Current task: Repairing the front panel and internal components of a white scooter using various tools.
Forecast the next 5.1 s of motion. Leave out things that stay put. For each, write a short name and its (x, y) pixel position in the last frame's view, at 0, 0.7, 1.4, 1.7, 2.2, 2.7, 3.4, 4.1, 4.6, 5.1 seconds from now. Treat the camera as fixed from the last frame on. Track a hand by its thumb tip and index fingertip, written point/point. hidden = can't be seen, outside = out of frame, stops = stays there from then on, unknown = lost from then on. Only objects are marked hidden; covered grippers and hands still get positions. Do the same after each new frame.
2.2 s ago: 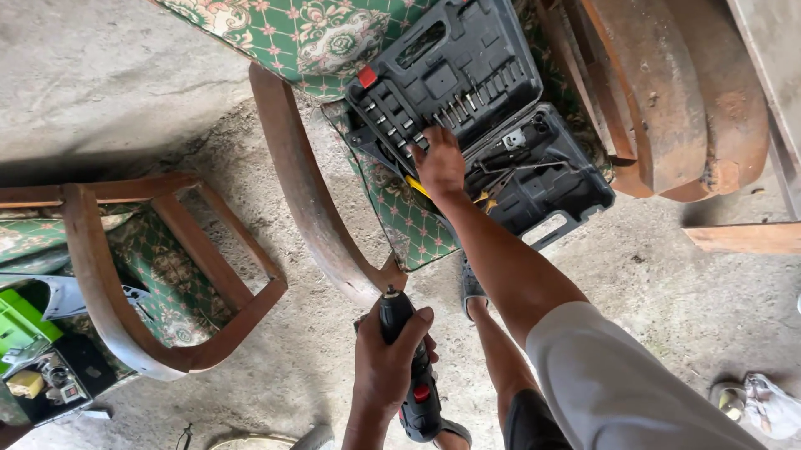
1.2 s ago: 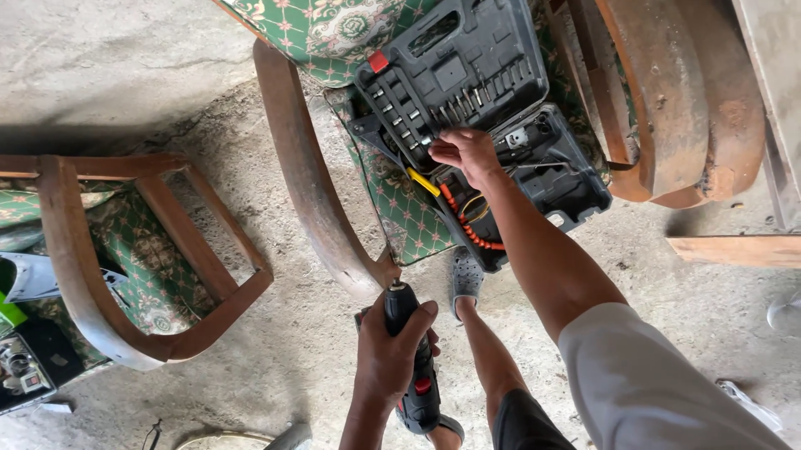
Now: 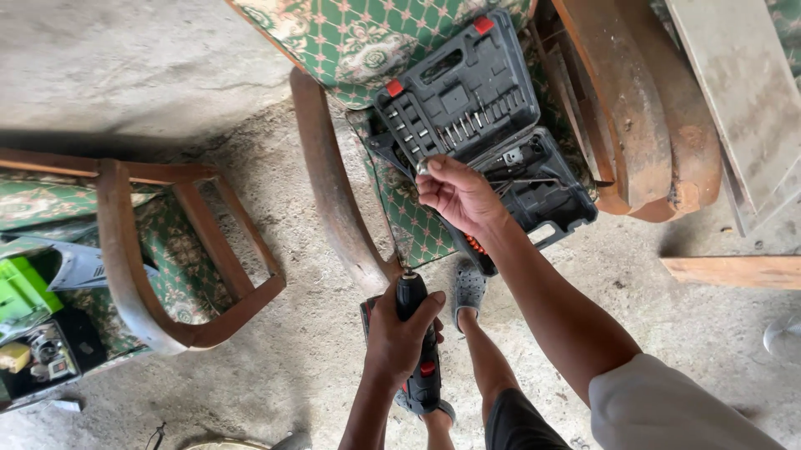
black and red cordless drill: (418, 344) outside outside outside outside outside outside outside outside outside
small chrome socket: (423, 169) (399, 291) (418, 433) outside outside outside outside outside outside outside
left hand: (441, 294)/(431, 298) (442, 397)/(431, 392) outside outside outside outside outside outside outside outside
right hand: (438, 165)/(425, 164) (411, 282)/(406, 282) (424, 428)/(417, 419) outside outside outside outside outside outside outside

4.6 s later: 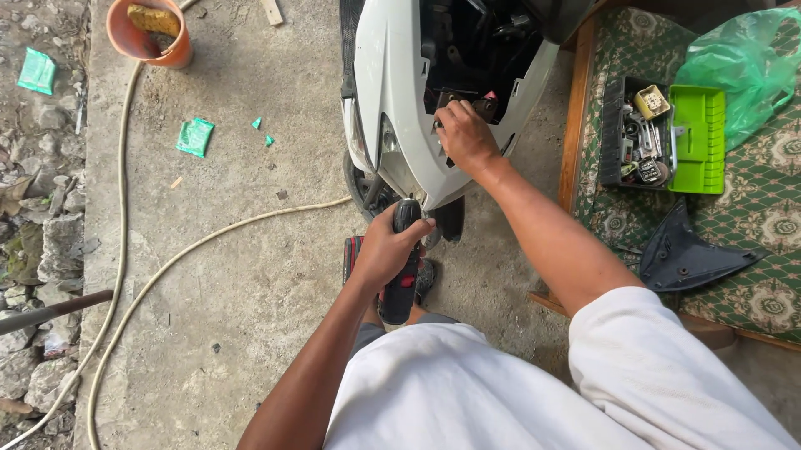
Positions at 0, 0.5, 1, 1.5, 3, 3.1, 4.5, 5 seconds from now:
black and red cordless drill: (399, 265) (400, 258) (516, 318) outside outside outside outside outside
small chrome socket: (442, 127) (457, 129) (593, 275) (671, 445) hidden hidden hidden hidden
left hand: (432, 222)/(423, 225) (440, 226)/(430, 227) (570, 321)/(552, 309) outside outside outside outside outside
right hand: (439, 131)/(441, 119) (460, 129)/(468, 129) (606, 273)/(598, 267) outside/(674, 440) outside outside outside outside

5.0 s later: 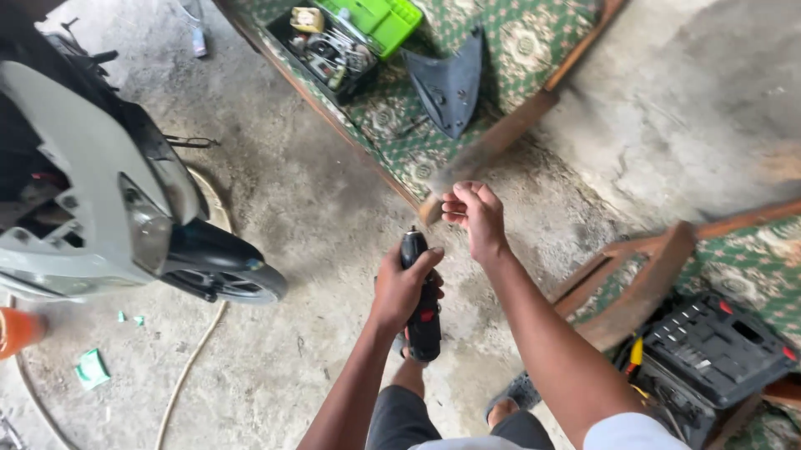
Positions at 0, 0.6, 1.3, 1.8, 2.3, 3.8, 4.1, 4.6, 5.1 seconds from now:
black and red cordless drill: (421, 297) (265, 230) (269, 126) (271, 112) (273, 101) (280, 106) (280, 107) (282, 105) (286, 108)
yellow-green handled screwdriver: hidden hidden hidden (274, 20) (274, 20) (284, 80) (296, 88) (312, 74) (328, 61)
left hand: (441, 251)/(430, 258) (270, 183)/(269, 196) (282, 102)/(279, 116) (286, 90)/(284, 105) (287, 81)/(284, 94) (293, 88)/(292, 100) (294, 89)/(293, 101) stops
right hand: (461, 186)/(458, 186) (325, 124)/(328, 124) (325, 125)/(335, 115) (334, 135)/(344, 110) (339, 124)/(355, 114) (305, 123)/(325, 110) (313, 123)/(329, 114) (311, 114)/(310, 96) (327, 103)/(342, 127)

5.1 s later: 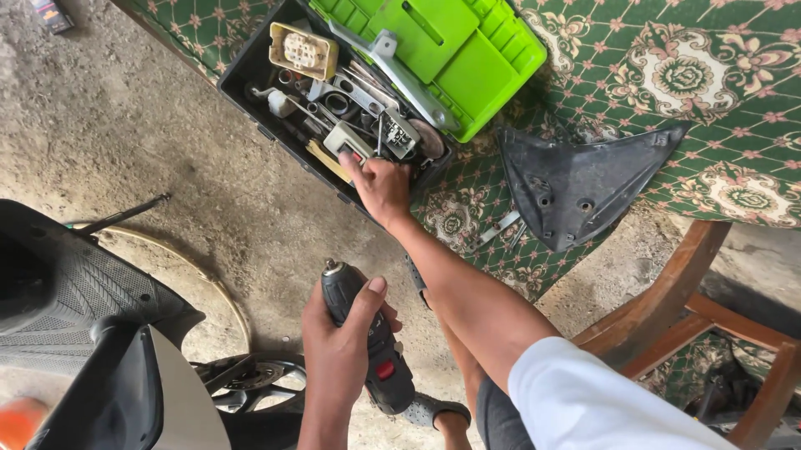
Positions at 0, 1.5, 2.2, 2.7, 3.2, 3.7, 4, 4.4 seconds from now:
black and red cordless drill: (369, 340) (378, 337) (376, 331) (379, 328) (376, 320) (362, 314) (354, 317) (347, 316)
yellowed electrical outlet box: (303, 51) (303, 51) (303, 51) (303, 51) (303, 51) (287, 41) (308, 56) (343, 137)
yellow-green handled screwdriver: (380, 138) (364, 175) stops
left hand: (378, 281)/(372, 291) (392, 278)/(382, 291) (391, 271)/(380, 283) (393, 269)/(381, 281) (388, 262)/(381, 266) (372, 255)/(362, 271) (363, 258)/(354, 273) (356, 257)/(352, 266)
right hand: (349, 157)/(373, 187) (403, 166)/(410, 161) (415, 148)/(395, 150) (412, 140)/(407, 138) (389, 134)/(380, 139) (325, 82)/(329, 22) (348, 99)/(364, 66) (397, 179)/(416, 150)

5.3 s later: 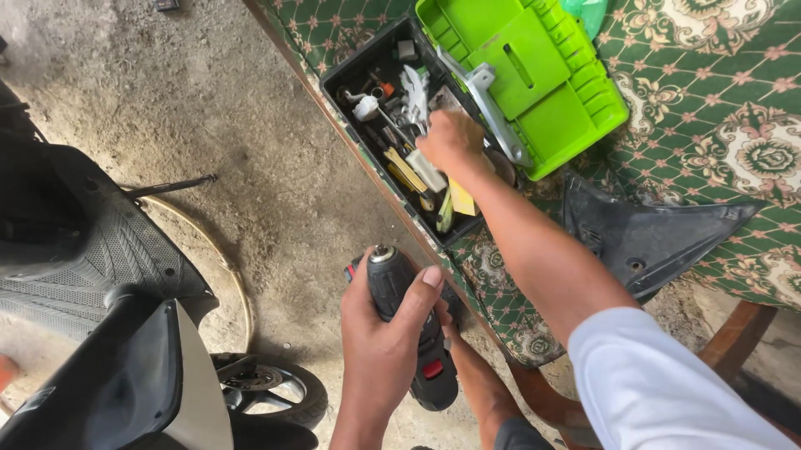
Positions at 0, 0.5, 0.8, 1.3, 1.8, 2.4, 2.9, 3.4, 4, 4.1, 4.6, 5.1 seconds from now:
black and red cordless drill: (416, 331) (422, 347) (422, 344) (423, 347) (421, 349) (429, 354) (422, 356) (403, 359) (414, 398) (423, 413) outside outside
short steel socket: hidden hidden hidden (428, 174) (466, 98) hidden hidden hidden hidden hidden hidden hidden
silver adjustable wrench: (417, 100) (416, 132) (418, 163) (427, 144) stops
slim open-end spanner: hidden hidden hidden hidden hidden hidden hidden hidden (430, 81) (449, 80) (436, 178) (277, 365)
left hand: (435, 271)/(423, 280) (435, 285)/(424, 297) (434, 284)/(424, 294) (437, 288)/(426, 299) (434, 290)/(424, 299) (440, 292)/(431, 304) (432, 295)/(422, 308) (412, 300)/(403, 312) (419, 333)/(412, 342) (427, 347)/(420, 355) outside outside
right hand: (424, 144)/(435, 141) (429, 174)/(430, 170) (439, 191)/(436, 186) (430, 172)/(431, 171) (452, 107)/(446, 101) (420, 167)/(416, 124) (403, 120)/(412, 118) (410, 108)/(413, 111) (480, 68)/(477, 69) (508, 67)/(499, 66) (495, 132)/(478, 129) (283, 348)/(271, 345)

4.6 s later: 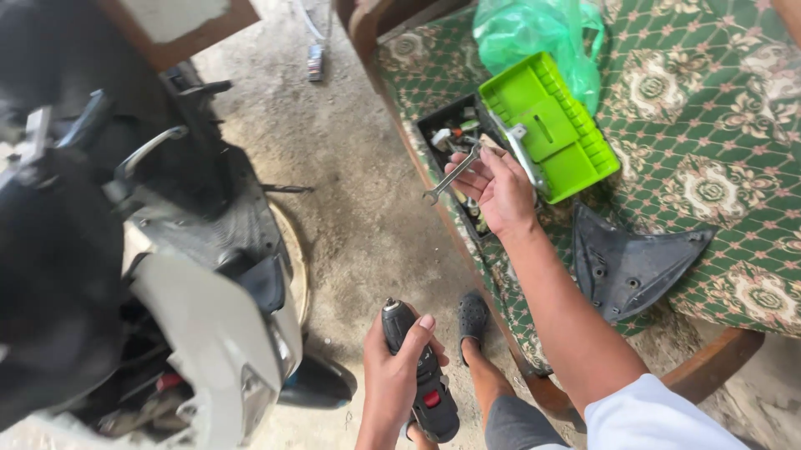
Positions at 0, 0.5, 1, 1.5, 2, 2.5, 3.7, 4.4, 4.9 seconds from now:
black and red cordless drill: (421, 373) outside outside outside outside outside (435, 422) (470, 426) outside
slim open-end spanner: (452, 175) (351, 252) outside (191, 449) (283, 386) (415, 312) (528, 256) (510, 268) (510, 268)
left hand: (426, 317)/(420, 325) outside outside outside outside outside (458, 380)/(449, 380) (503, 386)/(486, 384) outside
right hand: (488, 150)/(478, 148) (346, 252)/(338, 253) outside outside (258, 431)/(253, 418) (407, 334)/(402, 335) (517, 263)/(519, 263) (533, 282)/(540, 278) (586, 297)/(573, 285)

